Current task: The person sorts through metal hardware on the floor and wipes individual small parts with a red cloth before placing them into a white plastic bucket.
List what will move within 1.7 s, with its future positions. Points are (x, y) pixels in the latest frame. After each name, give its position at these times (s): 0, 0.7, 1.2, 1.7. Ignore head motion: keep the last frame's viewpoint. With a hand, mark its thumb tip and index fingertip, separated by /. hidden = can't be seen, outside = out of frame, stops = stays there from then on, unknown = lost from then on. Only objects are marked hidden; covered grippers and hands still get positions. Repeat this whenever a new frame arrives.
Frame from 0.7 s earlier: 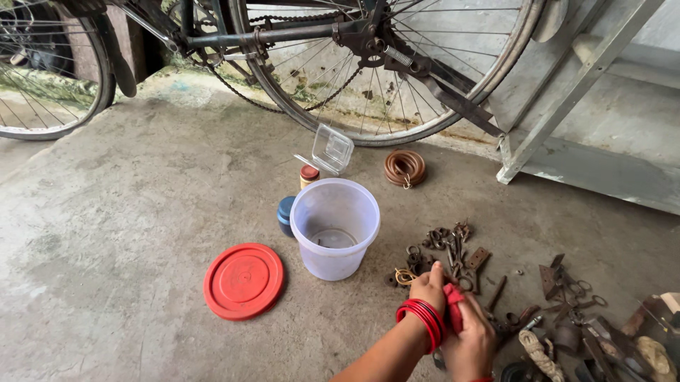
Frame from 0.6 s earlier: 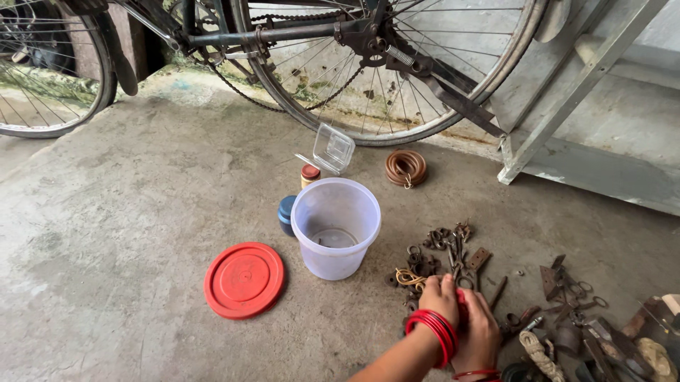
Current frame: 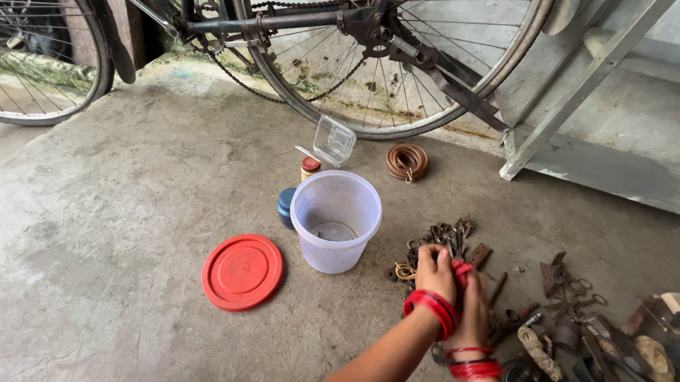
red cloth: (460, 276) (443, 305) (483, 318) (479, 320)
left hand: (444, 256)/(440, 256) (414, 226)/(409, 220) (370, 219)/(370, 209) (422, 251)/(436, 238)
right hand: (451, 280)/(460, 265) (441, 296)/(436, 294) (478, 311)/(489, 308) (473, 320)/(487, 307)

